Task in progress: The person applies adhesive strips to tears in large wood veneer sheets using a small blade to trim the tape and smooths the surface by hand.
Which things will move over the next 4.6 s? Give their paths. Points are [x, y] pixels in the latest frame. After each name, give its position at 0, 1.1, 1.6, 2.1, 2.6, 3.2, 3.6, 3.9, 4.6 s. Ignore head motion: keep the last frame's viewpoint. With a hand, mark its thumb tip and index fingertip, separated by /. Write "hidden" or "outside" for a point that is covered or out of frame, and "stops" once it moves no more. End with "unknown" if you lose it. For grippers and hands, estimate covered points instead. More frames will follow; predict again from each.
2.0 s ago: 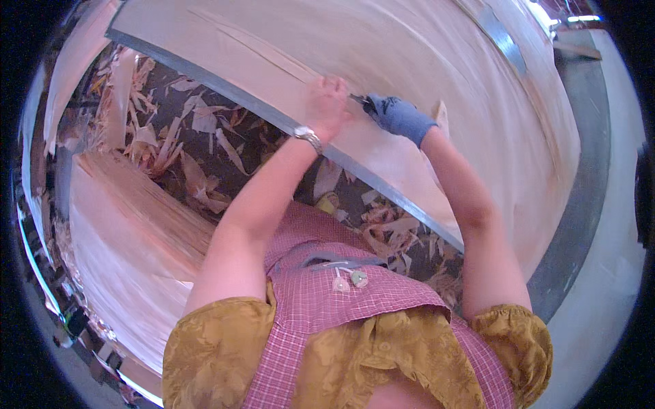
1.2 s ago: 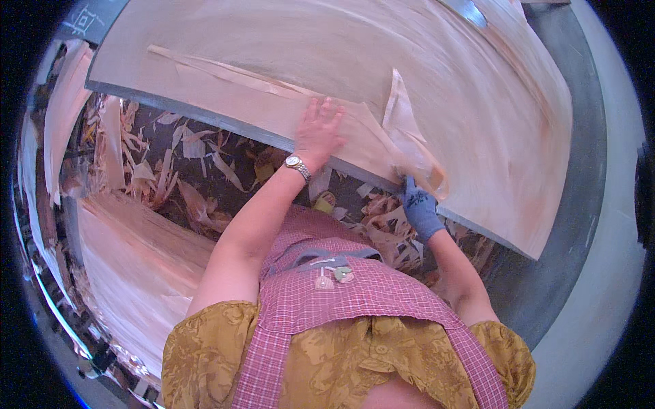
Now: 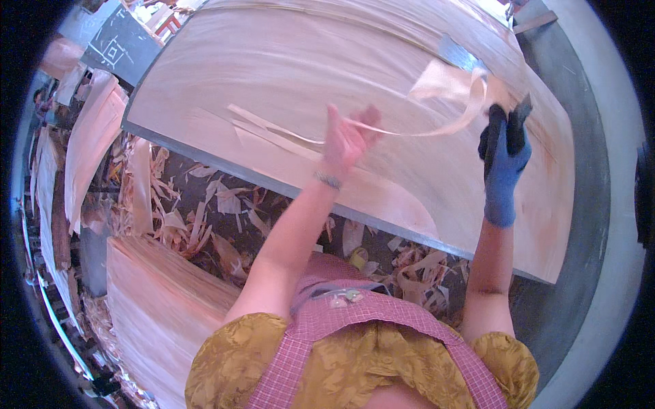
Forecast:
small utility knife: [522, 110] [351, 208] [353, 207] [365, 200] [368, 185] [136, 38] [92, 14] [101, 45] [142, 114]
long curling veneer offcut: [455, 102] [241, 129] [242, 127] [112, 235] hidden hidden hidden hidden hidden
narrow veneer sliver: [271, 131] [271, 131] [253, 141] hidden hidden hidden hidden hidden hidden
long white tape strip: hidden hidden hidden hidden hidden [115, 12] [112, 49] [98, 25] [139, 105]
left hand: [337, 108]/[364, 107] [222, 143]/[225, 127] [222, 141]/[222, 137] [116, 257]/[114, 253] [127, 98]/[126, 100] [115, 25]/[117, 25] [134, 88]/[144, 84] [104, 50]/[121, 39] [148, 97]/[148, 101]
right hand: [490, 114]/[486, 110] [357, 207]/[356, 190] [359, 207]/[359, 191] [371, 202]/[370, 189] [374, 191]/[376, 188] [135, 41]/[136, 36] [87, 16]/[91, 15] [98, 47]/[99, 45] [133, 109]/[150, 95]

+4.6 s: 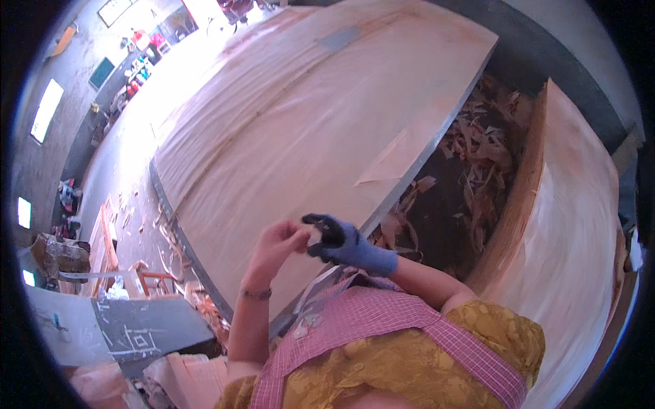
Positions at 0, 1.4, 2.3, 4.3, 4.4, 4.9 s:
small utility knife: [325, 233] [418, 140] [431, 112] [442, 78] [443, 78] [457, 87]
long white tape strip: [305, 243] [408, 144] [425, 113] [453, 101] [453, 101] [462, 99]
left hand: [303, 228]/[305, 235] [395, 164]/[397, 148] [427, 118]/[425, 108] [442, 102]/[453, 107] [442, 101]/[454, 105] [454, 95]/[453, 96]
right hand: [312, 246]/[306, 220] [414, 148]/[411, 149] [433, 114]/[434, 114] [446, 84]/[449, 90] [447, 84]/[450, 90] [458, 90]/[463, 99]

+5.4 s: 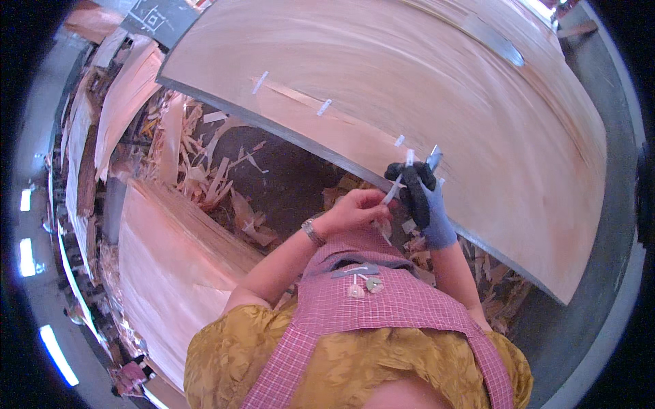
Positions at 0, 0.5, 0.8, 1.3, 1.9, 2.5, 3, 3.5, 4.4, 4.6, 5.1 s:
small utility knife: [433, 161] [320, 201] [385, 170] [401, 161] [408, 145] [392, 166] [312, 103] [303, 94] [293, 89] stops
long white tape strip: [394, 190] [300, 226] [295, 243] [295, 245] [296, 237] [271, 284] [263, 192] [237, 184] [237, 181] [236, 182] [241, 190]
trimmed veneer edge strip: hidden hidden hidden hidden [324, 128] [314, 207] [289, 190] [264, 172] stops
left hand: [386, 212]/[392, 207] [318, 117]/[316, 115] [318, 144]/[322, 145] [325, 144]/[329, 146] [353, 162]/[359, 140] [333, 217]/[334, 209] [266, 104]/[256, 97] [269, 101]/[260, 87] [270, 101]/[260, 86] [269, 101]/[259, 86] [282, 108]/[267, 89]
right hand: [408, 171]/[400, 169] [320, 217]/[325, 195] [389, 182]/[396, 172] [399, 168]/[408, 164] [411, 153]/[420, 150] [390, 175]/[396, 167] [304, 113]/[313, 101] [299, 101]/[307, 98] [297, 91]/[302, 85] [299, 87]/[304, 81] [294, 93]/[303, 83]

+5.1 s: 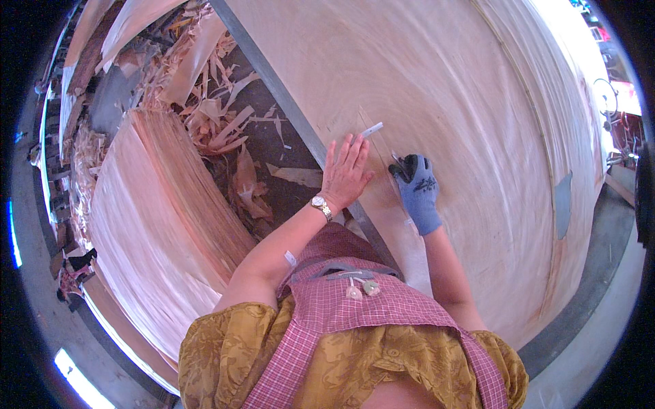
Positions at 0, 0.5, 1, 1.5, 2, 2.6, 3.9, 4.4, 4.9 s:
small utility knife: [398, 162] [408, 163] [461, 207] [432, 208] [453, 226] [491, 269] [471, 311] [476, 281] [483, 268]
large veneer sheet with a hole: [491, 133] [491, 133] [491, 133] [491, 133] [491, 133] [488, 126] [469, 173] [456, 165] [440, 140]
curved veneer patch: [389, 210] [389, 210] [389, 210] [389, 210] [389, 210] [413, 245] hidden hidden hidden
long white tape strip: [291, 260] [301, 244] [306, 234] [288, 270] [306, 241] [328, 205] [320, 219] [288, 244] [319, 245]
long thin bamboo stick: [534, 112] [534, 112] [534, 112] [534, 112] [534, 112] [534, 112] [534, 112] [534, 112] [465, 200]
left hand: [370, 173]/[368, 141] [381, 158]/[381, 125] [406, 154]/[395, 109] [395, 229]/[410, 202] [388, 252]/[410, 227] [433, 165]/[458, 140] [409, 173]/[424, 143] [380, 197]/[399, 167] [401, 189]/[411, 160]
right hand: [394, 169]/[409, 161] [403, 163]/[415, 161] [450, 209]/[449, 210] [425, 212]/[437, 213] [440, 226]/[440, 229] [487, 271]/[493, 272] [467, 315]/[474, 318] [468, 293]/[478, 290] [478, 275]/[486, 268]

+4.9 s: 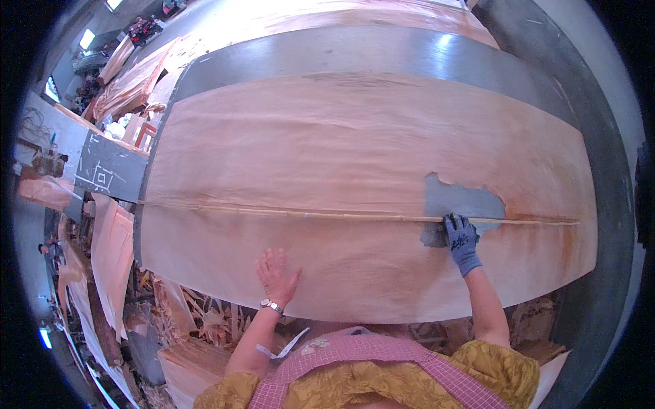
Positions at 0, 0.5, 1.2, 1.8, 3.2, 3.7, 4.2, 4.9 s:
small utility knife: [446, 222] [436, 147] [232, 258] [193, 257] [149, 289] [182, 272] [166, 278] [95, 248]
long white tape strip: [281, 350] [280, 351] [267, 395] [298, 394] [178, 353] [164, 343] [157, 343] [114, 307]
long thin bamboo stick: [358, 216] [352, 155] [168, 191] stops
wide veneer strip with a thin tail: [174, 298] [174, 298] [174, 298] [174, 298] [174, 298] [174, 298] [167, 290] [89, 240]
left hand: [299, 271]/[281, 251] [301, 269]/[282, 249] [240, 337]/[235, 333] [264, 355]/[264, 355] [163, 314]/[166, 314] [169, 320]/[172, 320] [166, 315]/[169, 315] [108, 260]/[113, 250]
right hand: [450, 231]/[449, 218] [447, 152]/[442, 143] [240, 255]/[221, 252] [194, 257]/[187, 253] [149, 290]/[148, 288] [181, 273]/[183, 271] [163, 272]/[165, 273] [91, 243]/[95, 235]

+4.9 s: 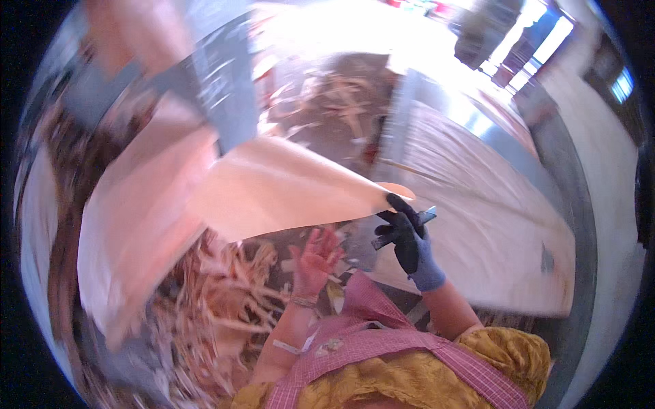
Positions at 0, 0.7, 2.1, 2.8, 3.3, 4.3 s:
small utility knife: [406, 227] [546, 300] [529, 274] [565, 202] [527, 186] [527, 182]
long white tape strip: [297, 348] [494, 307] [534, 259] [529, 249] [470, 184] [474, 183]
wide veneer strip with a thin tail: [281, 189] [544, 236] [534, 208] [551, 201] [500, 178] [494, 170]
left hand: [294, 246]/[320, 231] [536, 231]/[537, 229] [540, 184]/[539, 184] [529, 175]/[521, 181] [479, 146]/[472, 146] [483, 148]/[482, 141]
right hand: [401, 215]/[391, 199] [553, 294]/[552, 285] [530, 278]/[526, 272] [563, 204]/[563, 201] [527, 191]/[527, 189] [526, 183]/[527, 182]

